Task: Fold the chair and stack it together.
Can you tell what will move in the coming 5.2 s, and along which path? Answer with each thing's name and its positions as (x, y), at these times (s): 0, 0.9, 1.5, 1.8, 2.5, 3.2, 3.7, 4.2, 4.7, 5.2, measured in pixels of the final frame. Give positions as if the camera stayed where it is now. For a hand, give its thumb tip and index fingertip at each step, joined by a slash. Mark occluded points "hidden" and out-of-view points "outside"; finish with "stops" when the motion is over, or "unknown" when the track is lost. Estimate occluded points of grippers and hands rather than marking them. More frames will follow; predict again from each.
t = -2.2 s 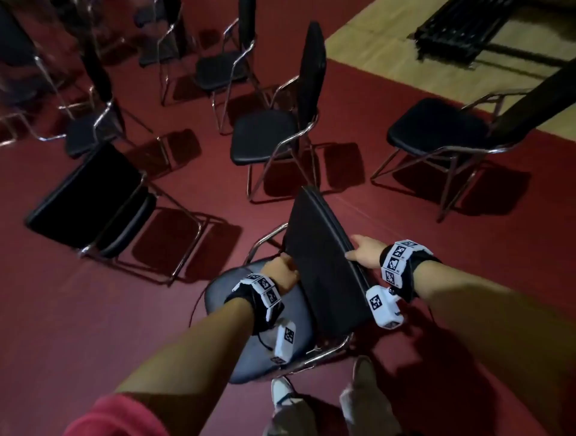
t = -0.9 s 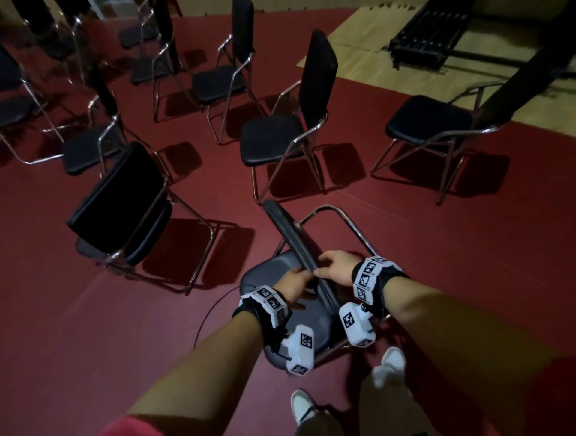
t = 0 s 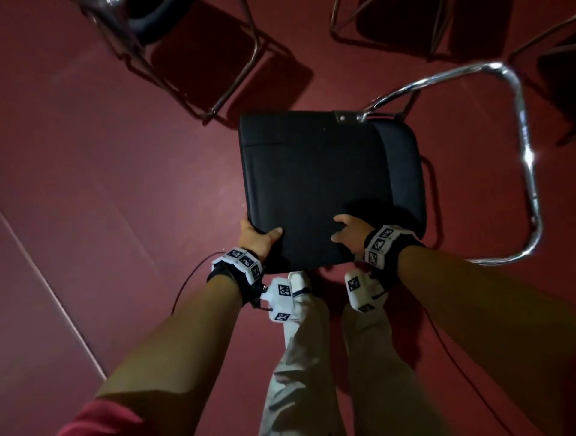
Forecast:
black padded folding chair with chrome frame: (351, 189) (349, 190) (371, 204) (377, 202) (374, 203) (377, 196) (402, 185) (442, 180) (489, 186) (507, 187)
left hand: (280, 231)/(254, 217) (269, 236)/(247, 226) (359, 286)/(348, 285) (361, 294)/(359, 293) (339, 245)/(341, 255) (327, 234)/(335, 238) (358, 226)/(361, 235) (406, 218)/(374, 218) (445, 218)/(403, 213) (472, 222)/(420, 209)
right hand: (330, 239)/(334, 219) (319, 244)/(329, 225) (447, 282)/(447, 276) (482, 278)/(488, 283) (476, 240)/(477, 245) (483, 237)/(490, 233) (505, 241)/(518, 242) (533, 251)/(540, 259) outside outside

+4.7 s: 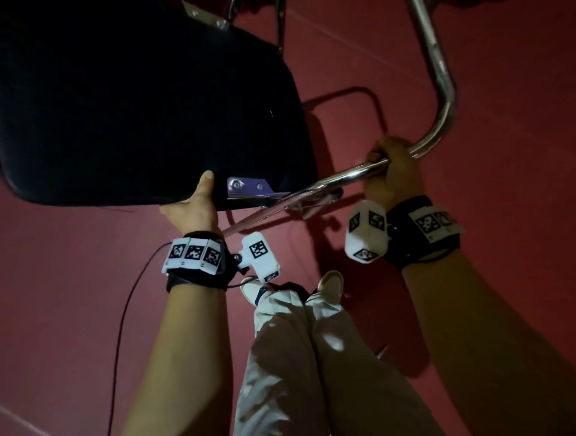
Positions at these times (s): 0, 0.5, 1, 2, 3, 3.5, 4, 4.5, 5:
black padded folding chair with chrome frame: (220, 117) (213, 110) (218, 91) outside outside outside outside outside outside
left hand: (211, 173)/(180, 189) (195, 169)/(181, 177) (215, 169)/(187, 170) (275, 94)/(245, 114) (370, 110)/(321, 122) (392, 39)/(416, 123) outside/(315, 37) outside/(86, 18) (0, 42)/(46, 83)
right hand: (373, 147)/(386, 144) (404, 110)/(408, 109) (406, 119)/(429, 112) (454, 37)/(450, 44) outside/(487, 3) outside/(474, 3) outside outside outside

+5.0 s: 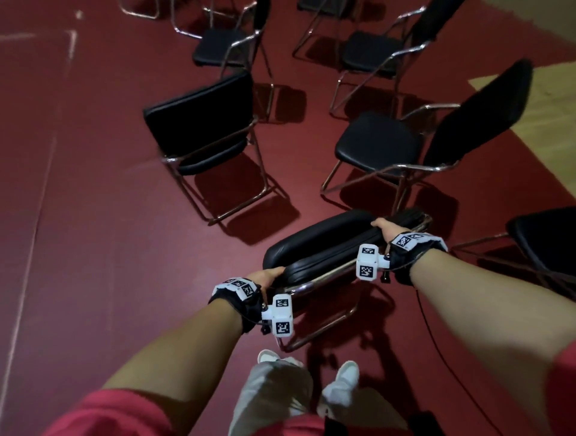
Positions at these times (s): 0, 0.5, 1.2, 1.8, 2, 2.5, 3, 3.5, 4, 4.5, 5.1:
black padded folding chair with chrome frame: (333, 252) (277, 220) (325, 248) (363, 300) (368, 312) (371, 329) (376, 351) (376, 363) (374, 362) (366, 341) (366, 341)
left hand: (292, 270)/(288, 282) (237, 245)/(239, 256) (317, 297)/(316, 310) (374, 372)/(359, 382) (381, 384)/(371, 397) (398, 406)/(378, 418) (396, 422)/(376, 429) (389, 429)/(373, 434) (388, 432)/(380, 434) (411, 410)/(394, 411) outside/(477, 422)
right hand: (368, 222)/(373, 239) (294, 179)/(308, 197) (367, 231)/(369, 242) (416, 308)/(418, 317) (427, 329)/(428, 341) (432, 358)/(431, 367) (425, 376)/(429, 391) (419, 389)/(423, 396) (424, 392)/(425, 394) (444, 370)/(447, 378) outside

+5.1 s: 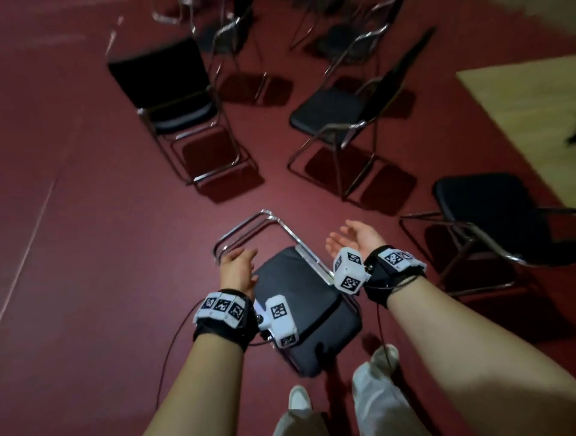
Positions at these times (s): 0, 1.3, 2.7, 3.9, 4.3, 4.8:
black padded folding chair with chrome frame: (500, 225) (500, 225) (497, 219) (471, 246) (462, 250) (459, 246)
left hand: (257, 251)/(250, 250) outside (567, 139)/(551, 134) (457, 153)/(448, 144) (441, 162)/(436, 153) (442, 162)/(437, 153)
right hand: (343, 223)/(343, 231) outside outside (477, 170)/(479, 177) (467, 177)/(470, 184) (468, 178)/(469, 188)

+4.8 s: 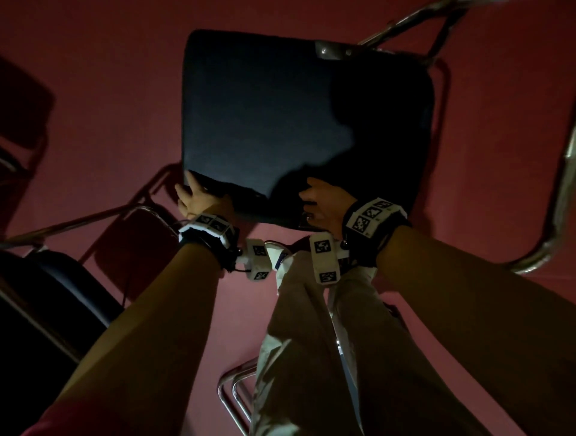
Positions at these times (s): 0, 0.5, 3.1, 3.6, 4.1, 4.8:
black padded folding chair with chrome frame: (333, 139) (375, 154) hidden (397, 146) (461, 121) outside
left hand: (232, 199)/(202, 187) (345, 200)/(336, 189) unknown
right hand: (300, 196)/(307, 181) (447, 203)/(444, 186) unknown

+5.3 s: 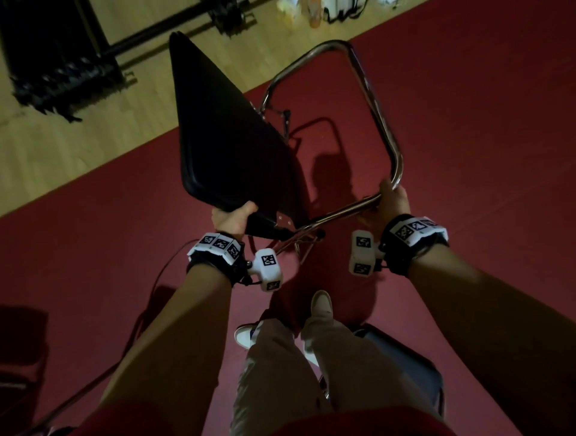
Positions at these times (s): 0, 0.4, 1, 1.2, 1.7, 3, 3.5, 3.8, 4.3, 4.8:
black padded folding chair with chrome frame: (265, 157) (275, 138) (278, 131) (278, 132) (280, 134) (260, 126) (265, 140) (254, 142) (131, 123) outside
left hand: (260, 204)/(241, 206) (273, 191)/(233, 195) (294, 199)/(249, 194) (295, 201)/(247, 195) (302, 210)/(253, 203) (256, 176)/(277, 206) (245, 184)/(241, 198) (215, 176)/(197, 193) (88, 165)/(104, 181) outside
right hand: (382, 179)/(378, 185) (353, 154)/(351, 169) (313, 123)/(328, 108) (302, 123)/(322, 113) (275, 154)/(312, 127) (259, 124)/(288, 131) (278, 119)/(295, 145) (278, 118)/(293, 132) (149, 99)/(156, 107) outside

